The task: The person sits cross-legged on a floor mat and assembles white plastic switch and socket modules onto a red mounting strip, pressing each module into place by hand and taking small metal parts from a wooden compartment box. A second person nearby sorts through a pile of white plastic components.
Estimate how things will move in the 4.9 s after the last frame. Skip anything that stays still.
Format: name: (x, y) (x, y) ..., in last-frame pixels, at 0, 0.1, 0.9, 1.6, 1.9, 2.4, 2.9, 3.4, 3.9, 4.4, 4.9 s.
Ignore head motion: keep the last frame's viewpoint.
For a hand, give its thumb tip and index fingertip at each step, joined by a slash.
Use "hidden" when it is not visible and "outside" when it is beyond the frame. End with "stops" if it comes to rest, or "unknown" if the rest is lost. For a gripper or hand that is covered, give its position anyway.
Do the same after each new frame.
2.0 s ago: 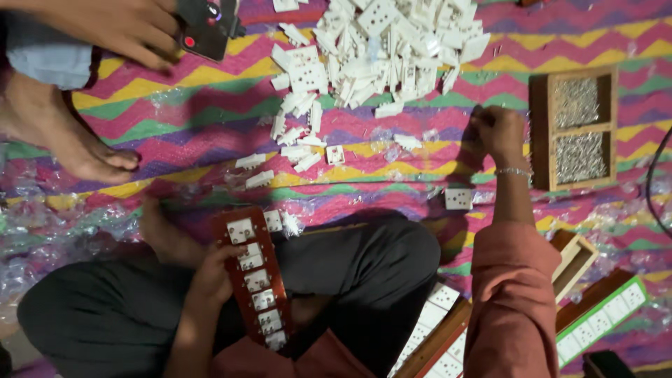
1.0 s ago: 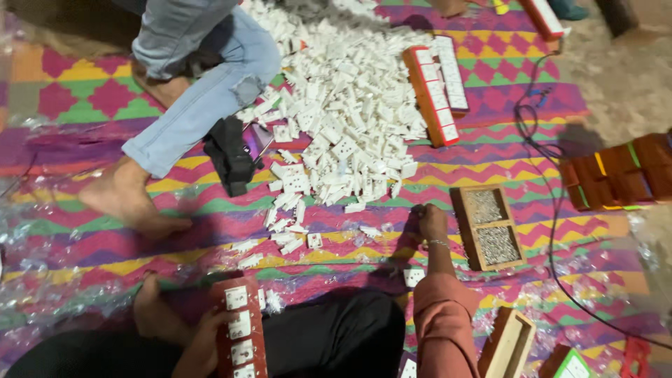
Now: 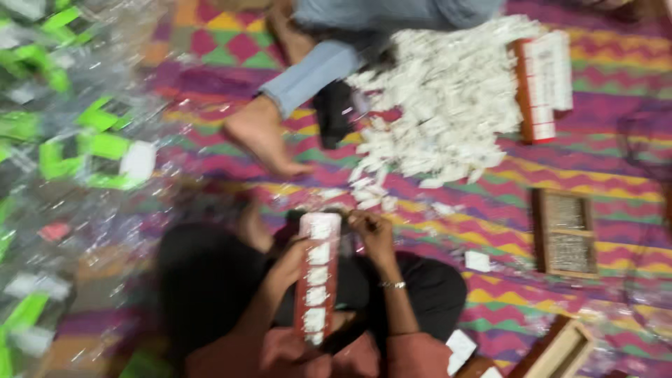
right hand: (355, 219)/(354, 219) (349, 223)/(347, 226) (338, 232)/(339, 229) (338, 235)/(338, 226) (338, 236)/(339, 227) (346, 237)/(343, 226) (349, 244)/(341, 227) (350, 244)/(342, 228) (346, 251)/(335, 223) (348, 246)/(337, 228) (344, 244)/(337, 228)

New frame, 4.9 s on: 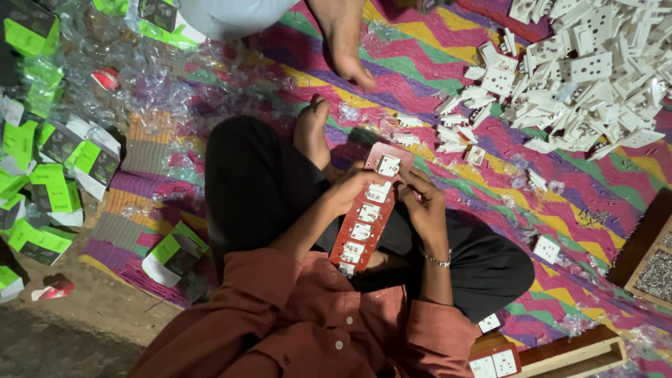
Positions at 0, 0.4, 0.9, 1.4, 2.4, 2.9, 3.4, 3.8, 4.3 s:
red mounting strip with white modules: (370, 209) (370, 209) (371, 208) (370, 208) (372, 202) (374, 204) (371, 194) (368, 161) (389, 138)
left hand: (383, 180)/(392, 177) (381, 179)/(390, 176) (380, 179)/(387, 177) (381, 177)/(388, 173) (377, 167)/(386, 165) (379, 170)/(388, 167) (368, 155)/(381, 154) (357, 117)/(365, 104) (366, 83)/(390, 82)
right hand: (403, 189)/(402, 169) (408, 186)/(403, 171) (405, 190)/(399, 186) (402, 190)/(401, 164) (401, 176)/(396, 159) (405, 176)/(403, 154) (428, 172)/(423, 164) (429, 177)/(418, 173) (445, 190)/(426, 184)

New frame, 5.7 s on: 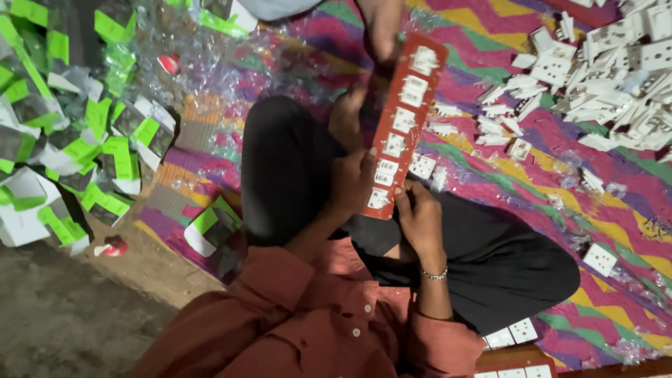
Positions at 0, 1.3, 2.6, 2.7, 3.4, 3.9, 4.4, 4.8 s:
red mounting strip with white modules: (403, 126) (415, 159) (427, 145) (436, 140) (440, 139) (435, 140) (435, 140) (431, 143)
left hand: (376, 153)/(373, 165) (385, 175)/(386, 166) (408, 183)/(406, 179) (409, 187)/(410, 179) (410, 186)/(409, 177) stops
right hand: (405, 185)/(407, 184) (392, 185)/(397, 182) (412, 177)/(416, 174) (415, 179)/(419, 177) (416, 178)/(418, 178) (414, 181)/(416, 177) stops

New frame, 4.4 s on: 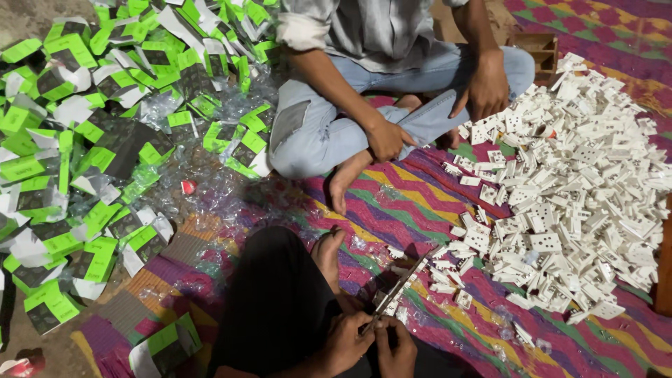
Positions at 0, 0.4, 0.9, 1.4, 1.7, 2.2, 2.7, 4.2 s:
red mounting strip with white modules: (399, 289) (396, 291) (391, 298) (390, 295) (391, 299) (402, 299) (406, 296) (393, 310)
right hand: (379, 326)/(381, 322) (376, 328)/(379, 321) (380, 332)/(381, 325) (374, 328)/(378, 326) (376, 329)/(392, 304) (375, 328)/(375, 313) (379, 330)/(375, 313) (382, 327)/(390, 324)

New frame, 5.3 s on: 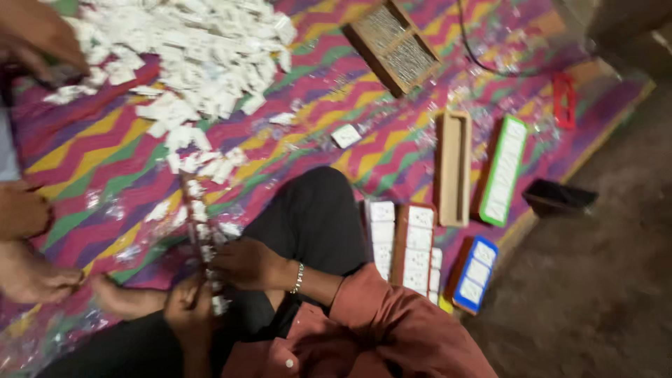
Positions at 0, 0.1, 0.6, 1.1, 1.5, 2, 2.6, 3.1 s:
smartphone: (561, 195) (561, 195) (561, 195) (572, 193) (572, 192) (588, 166) (439, 127) (412, 121)
left hand: (208, 286)/(201, 279) (203, 287)/(197, 280) (196, 289)/(194, 282) (194, 289)/(191, 284) (197, 288)/(194, 282) (199, 288)/(195, 282) (202, 287)/(199, 279) (206, 284)/(202, 277)
right hand: (219, 276)/(214, 267) (235, 267)/(233, 261) (517, 192)/(518, 190) (567, 191)/(566, 195) (574, 192)/(574, 189) (603, 172)/(595, 167) (468, 129)/(436, 107) (447, 118)/(396, 101)

